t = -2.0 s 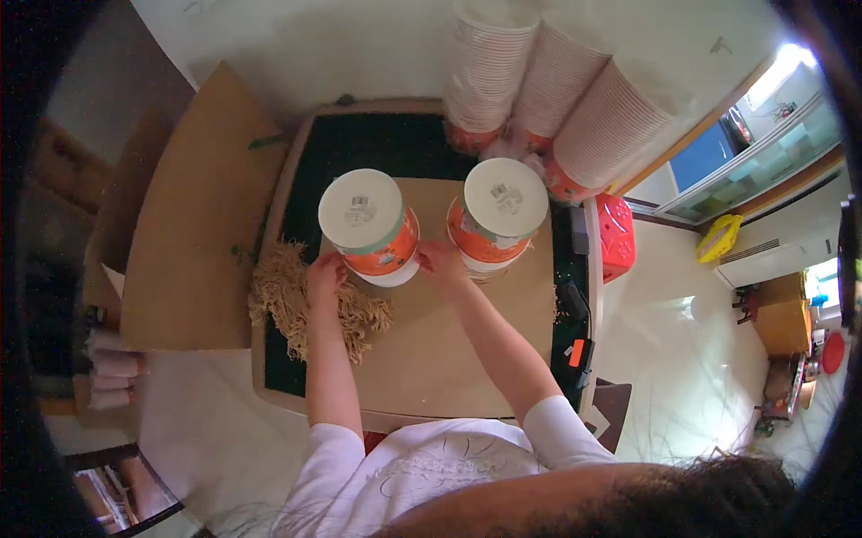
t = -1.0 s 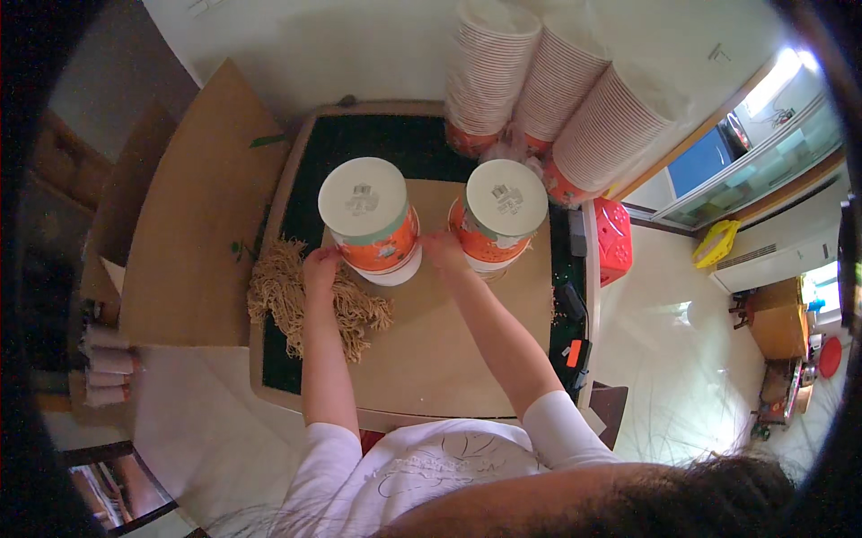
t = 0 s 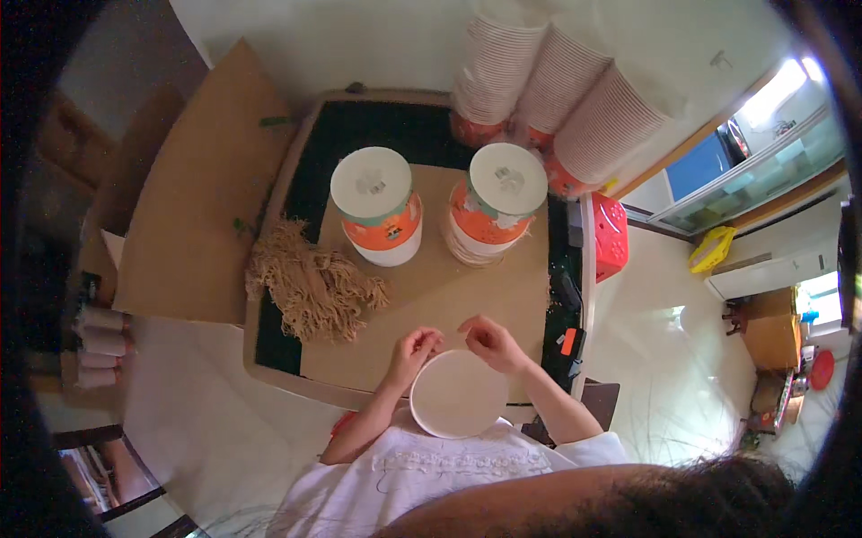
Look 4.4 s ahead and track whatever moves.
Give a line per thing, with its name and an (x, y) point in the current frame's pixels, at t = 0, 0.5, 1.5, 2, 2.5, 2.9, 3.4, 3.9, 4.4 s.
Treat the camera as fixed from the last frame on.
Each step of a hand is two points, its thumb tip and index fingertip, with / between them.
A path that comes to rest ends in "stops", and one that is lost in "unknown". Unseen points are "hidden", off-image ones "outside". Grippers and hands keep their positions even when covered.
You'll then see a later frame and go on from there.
orange and white paper bucket: (458, 393) (359, 329) (389, 324) (430, 328) (460, 333) stops
piece of tan twine: hidden hidden hidden hidden hidden hidden hidden (299, 296) (443, 377)
left hand: (431, 331)/(435, 333) (319, 326)/(320, 322) (351, 311)/(349, 305) (392, 310)/(392, 305) (423, 301)/(425, 297) (357, 314)/(357, 313) (314, 269)/(310, 262) (311, 296)/(311, 297) (443, 385)/(441, 381)
right hand: (474, 333)/(467, 331) (438, 395)/(425, 383) (472, 314)/(473, 289) (526, 322)/(538, 301) (526, 313)/(541, 298) (525, 324)/(524, 321) (526, 332)/(524, 329) (509, 351)/(502, 346) (449, 362)/(443, 359)

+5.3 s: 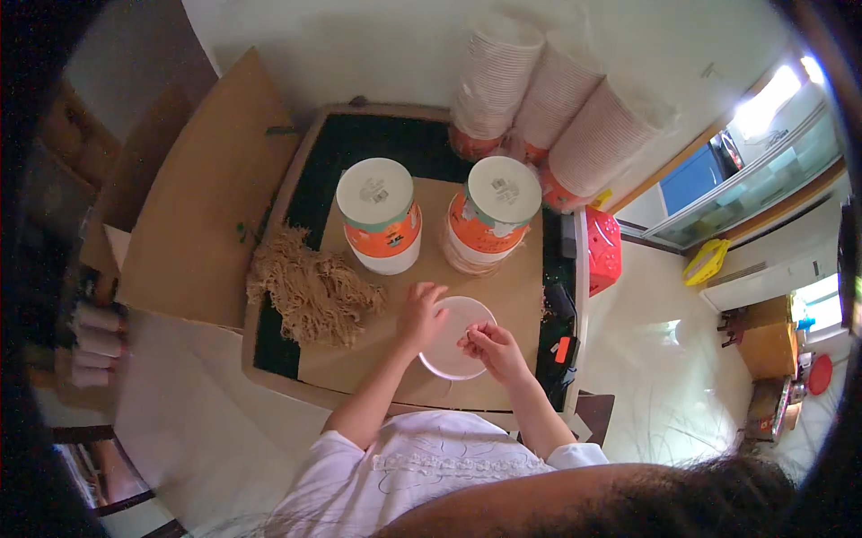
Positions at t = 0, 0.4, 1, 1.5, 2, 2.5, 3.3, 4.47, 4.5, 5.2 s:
orange and white paper bucket: (457, 338) (466, 345) (469, 345) (469, 345) (469, 345) (469, 345) (469, 345) (475, 347) (475, 348) (470, 365)
piece of tan twine: (458, 360) (472, 356) (452, 340) (451, 339) (451, 340) (441, 321) (441, 320) (419, 346) (424, 343) (452, 326)
left hand: (442, 309)/(442, 296) (430, 339)/(428, 324) (448, 340)/(445, 341) (448, 336)/(444, 342) (445, 339)/(442, 339) (428, 323)/(433, 315) (426, 323)/(434, 315) (420, 323)/(425, 324) (423, 324)/(428, 325) (448, 336)/(445, 331)
right hand: (476, 330)/(472, 328) (475, 340)/(477, 344) (457, 345)/(457, 345) (455, 343)/(454, 341) (455, 340)/(455, 342) (446, 325)/(447, 327) (445, 322)/(445, 324) (418, 340)/(416, 333) (424, 333)/(424, 326) (456, 318)/(457, 317)

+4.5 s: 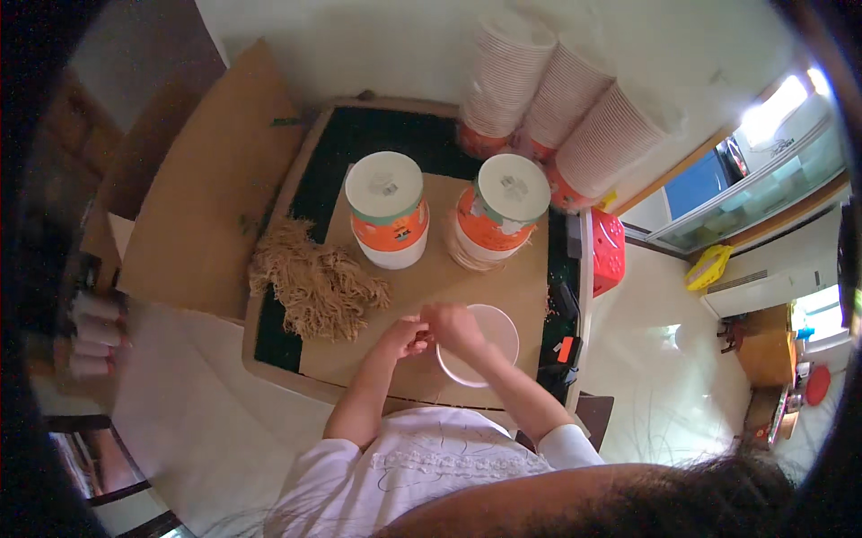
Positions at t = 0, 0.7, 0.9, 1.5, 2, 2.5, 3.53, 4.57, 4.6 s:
orange and white paper bucket: (478, 346) (473, 363) (470, 365) (467, 366) (466, 368) (465, 376) stops
piece of tan twine: (427, 339) (455, 322) (455, 323) (451, 322) (456, 322) (459, 327) stops
left hand: (427, 320)/(431, 321) (452, 332)/(449, 328) (450, 331)/(448, 327) (441, 327)/(446, 325) (457, 329)/(456, 323) (455, 329)/(458, 331) stops
right hand: (428, 329)/(428, 322) (460, 315)/(461, 314) (461, 316)/(462, 316) (464, 316)/(463, 319) (462, 320)/(462, 323) (465, 330)/(465, 329) (463, 331)/(464, 330) (465, 339)/(465, 335) (465, 339)/(465, 335)

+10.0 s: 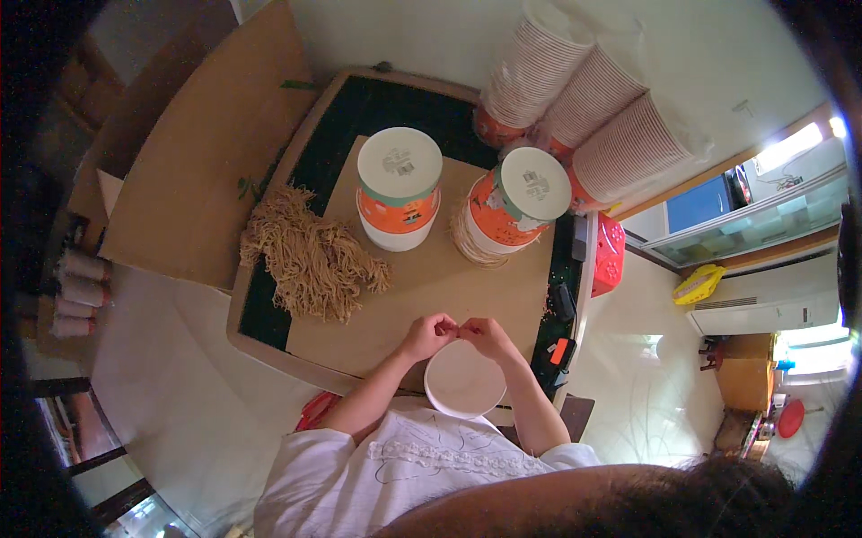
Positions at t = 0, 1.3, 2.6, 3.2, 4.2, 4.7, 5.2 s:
left hand: (457, 332)/(454, 328) (448, 321)/(450, 325) (447, 321)/(446, 322) (455, 315)/(456, 314) (459, 334)/(461, 330) stops

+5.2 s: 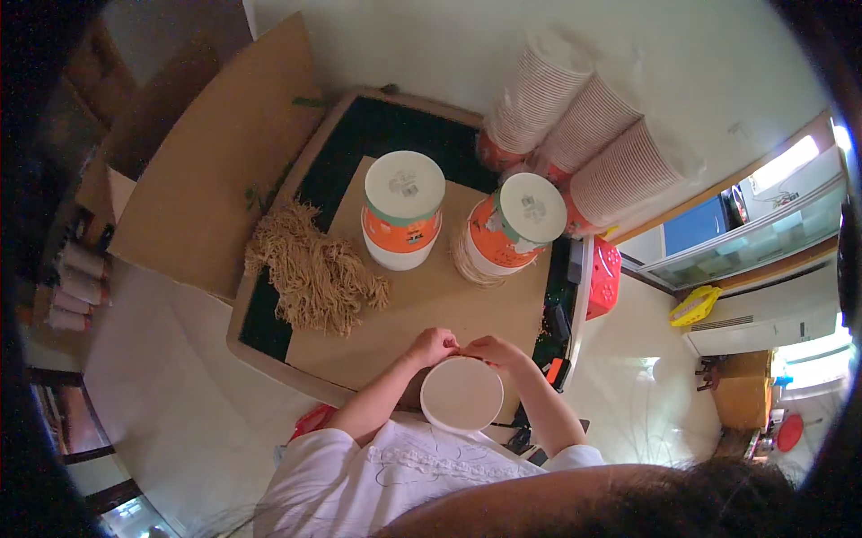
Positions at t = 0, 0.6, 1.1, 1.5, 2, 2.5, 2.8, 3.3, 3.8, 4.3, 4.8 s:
orange and white paper bucket: (462, 393) (474, 373) (474, 376) (479, 378) (479, 378) (479, 378) (479, 378) (479, 378) (479, 378) (457, 382) (454, 375)
piece of tan twine: (458, 350) (465, 331) (484, 334) (506, 351) (490, 365) (471, 410) (467, 380) (458, 385) (460, 379) (473, 345) (473, 341)
left hand: (458, 351)/(456, 348) (426, 333)/(424, 331) (441, 328)/(441, 328) (480, 396)/(481, 392) (470, 409)/(471, 406) (446, 407)/(444, 403) (460, 386)/(457, 377) (452, 388)/(448, 383) (446, 378)/(441, 369) (453, 343)/(455, 337) (426, 350)/(426, 343)
right hand: (463, 354)/(464, 361) (502, 341)/(497, 345) (521, 351)/(519, 351) (503, 369)/(494, 370) (481, 391)/(469, 397) (500, 405)/(502, 398) (465, 396)/(469, 370) (457, 397)/(458, 394) (471, 388)/(473, 387) (492, 355)/(495, 351) (489, 356)/(490, 353)

